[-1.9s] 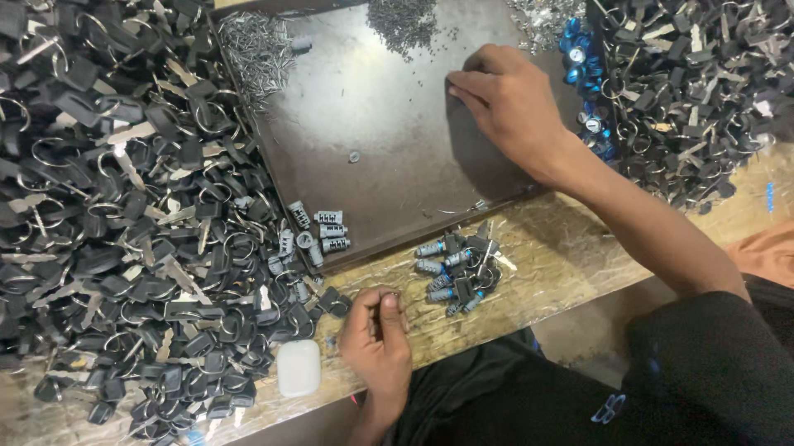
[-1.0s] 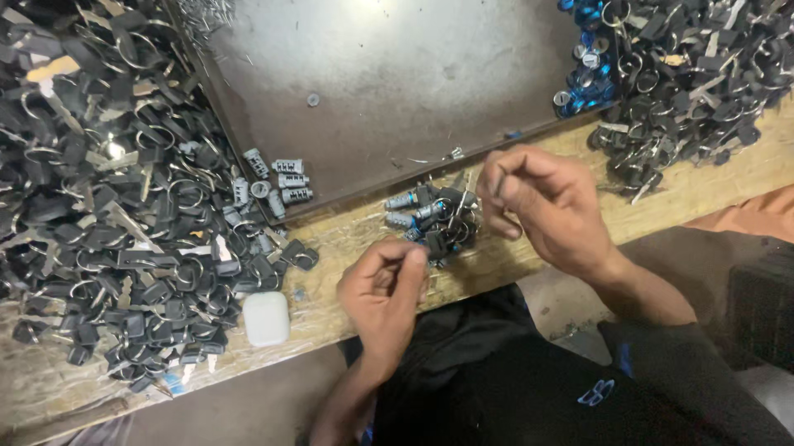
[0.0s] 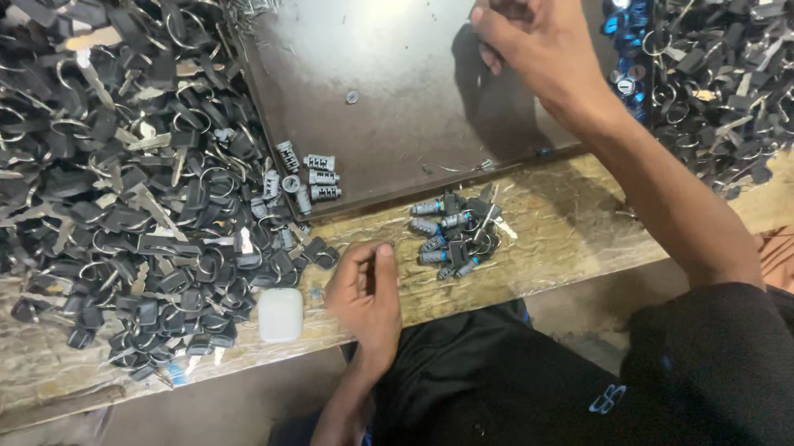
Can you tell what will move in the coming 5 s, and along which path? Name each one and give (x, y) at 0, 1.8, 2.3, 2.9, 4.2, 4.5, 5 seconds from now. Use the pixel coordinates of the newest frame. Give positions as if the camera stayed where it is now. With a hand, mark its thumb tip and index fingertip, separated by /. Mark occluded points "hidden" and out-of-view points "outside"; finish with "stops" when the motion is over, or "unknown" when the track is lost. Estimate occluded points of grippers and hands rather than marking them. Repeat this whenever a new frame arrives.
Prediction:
grey lock cylinder: (320, 162) (320, 162) (320, 162) (320, 162) (332, 160) (451, 207) (476, 274)
left hand: (385, 247)/(387, 244) (410, 252)/(411, 251) (410, 250)/(414, 251) (457, 275)/(466, 275) (405, 252)/(405, 258) (406, 257)/(419, 263) (455, 272)/(461, 277)

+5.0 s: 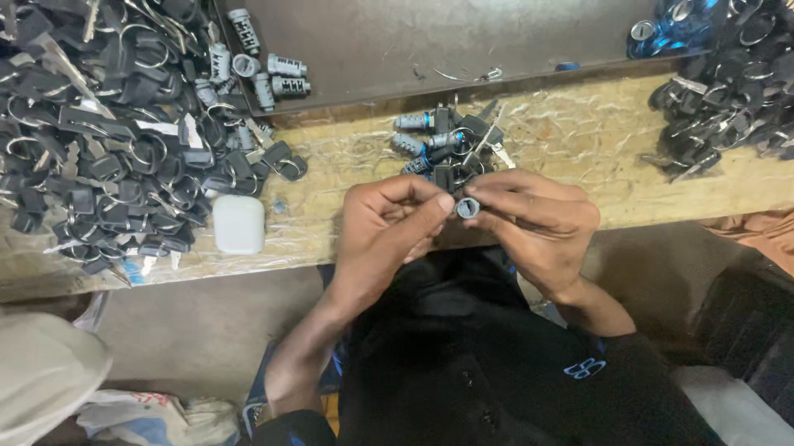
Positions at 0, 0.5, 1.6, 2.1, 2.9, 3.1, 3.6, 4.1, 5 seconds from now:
grey lock cylinder: (468, 208) (456, 205) (458, 227) (466, 229) (465, 202) (454, 207) (455, 212) (459, 222) (377, 189)
left hand: (443, 203)/(450, 210) (441, 203)/(435, 209) (442, 220)/(447, 216) (437, 218)/(444, 222) (426, 208)/(430, 204) (418, 204)/(426, 203) (434, 210)/(439, 211) (452, 218)/(439, 223) (373, 188)/(367, 175)
right hand: (478, 210)/(474, 190) (467, 220)/(472, 200) (457, 236)/(472, 211) (465, 237)/(479, 213) (470, 205)/(477, 180) (457, 213)/(466, 185) (458, 218)/(468, 195) (464, 231)/(474, 212) outside

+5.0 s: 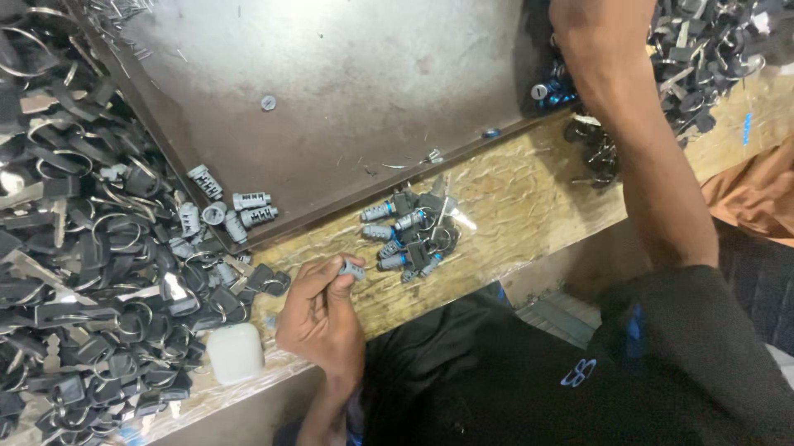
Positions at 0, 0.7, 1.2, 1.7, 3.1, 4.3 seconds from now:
grey lock cylinder: (351, 270) (344, 265) (433, 290) (431, 299) (462, 325) (419, 291)
blue lock cap: hidden (472, 50) (532, 201) (494, 202) (475, 313) (423, 286)
left hand: (347, 270)/(339, 261) (339, 265)/(331, 254) (432, 286)/(426, 280) (433, 293)/(429, 287) (468, 317)/(470, 300) (425, 292)/(427, 279)
right hand: (571, 2)/(571, 8) (479, 68)/(483, 50) (521, 211)/(524, 207) (525, 215)/(521, 192) (474, 328)/(489, 303) (480, 274)/(485, 257)

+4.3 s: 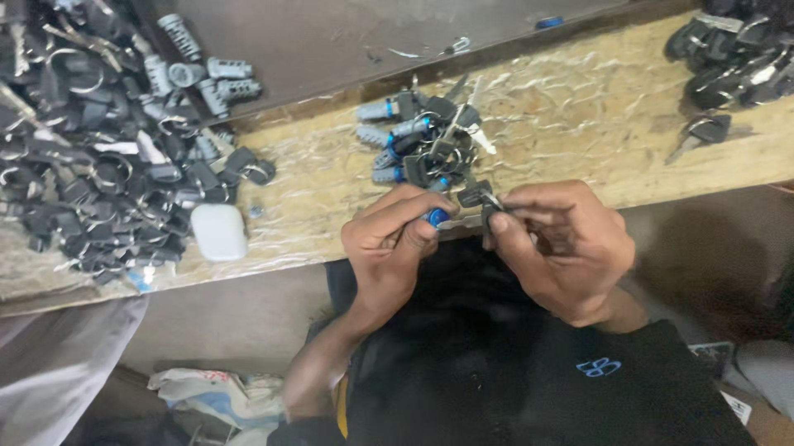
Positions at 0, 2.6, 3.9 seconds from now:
grey lock cylinder: (433, 221) (397, 168) (397, 168)
blue lock cap: (437, 216) (412, 174) (412, 174)
black-headed keys on a ring: (483, 203) (427, 167) (427, 167)
left hand: (434, 222)/(444, 209) (381, 206)/(383, 191) (412, 189)/(413, 153)
right hand: (505, 215)/(518, 196) outside (432, 197)/(415, 172)

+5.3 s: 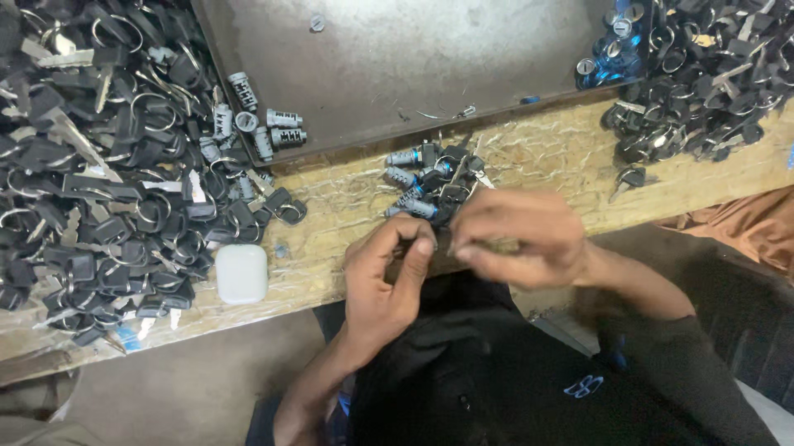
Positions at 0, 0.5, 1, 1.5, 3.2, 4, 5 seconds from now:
left hand: (426, 239)/(430, 244) (370, 226)/(372, 216) (369, 223)/(374, 227) (433, 247)/(435, 245) (393, 208)/(392, 211) (429, 251)/(435, 244) (410, 233)/(416, 226)
right hand: (465, 238)/(464, 225) outside (499, 27)/(504, 31) (460, 242)/(450, 237) outside (448, 251)/(462, 251) (429, 230)/(419, 216)

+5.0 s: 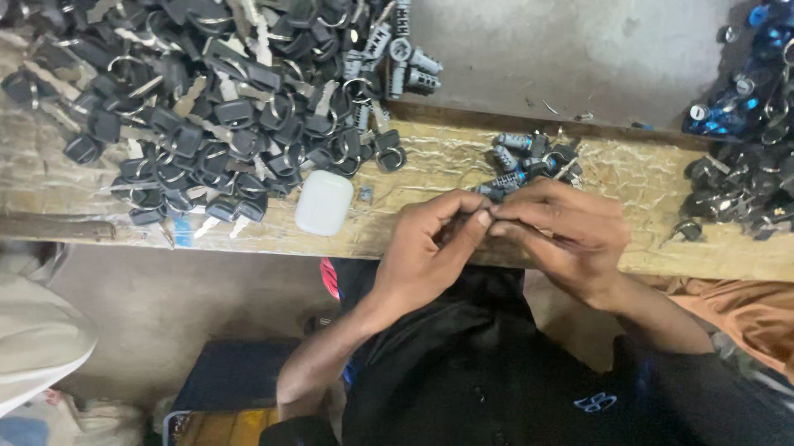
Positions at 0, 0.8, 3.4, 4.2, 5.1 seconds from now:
grey lock cylinder: (424, 61) (528, 196) (458, 192) (502, 299) (492, 257)
blue lock cap: hidden hidden hidden (504, 286) (490, 255)
black-headed keys on a ring: (689, 230) (689, 230) (689, 230) (689, 230) (595, 237)
left hand: (487, 219)/(493, 215) (478, 212)/(490, 221) (447, 190)/(446, 184) (489, 294)/(492, 278) (494, 254)/(491, 251)
right hand: (504, 222)/(503, 205) (527, 185)/(527, 165) (675, 103)/(672, 100) (504, 311)/(531, 290) (582, 262)/(609, 236)

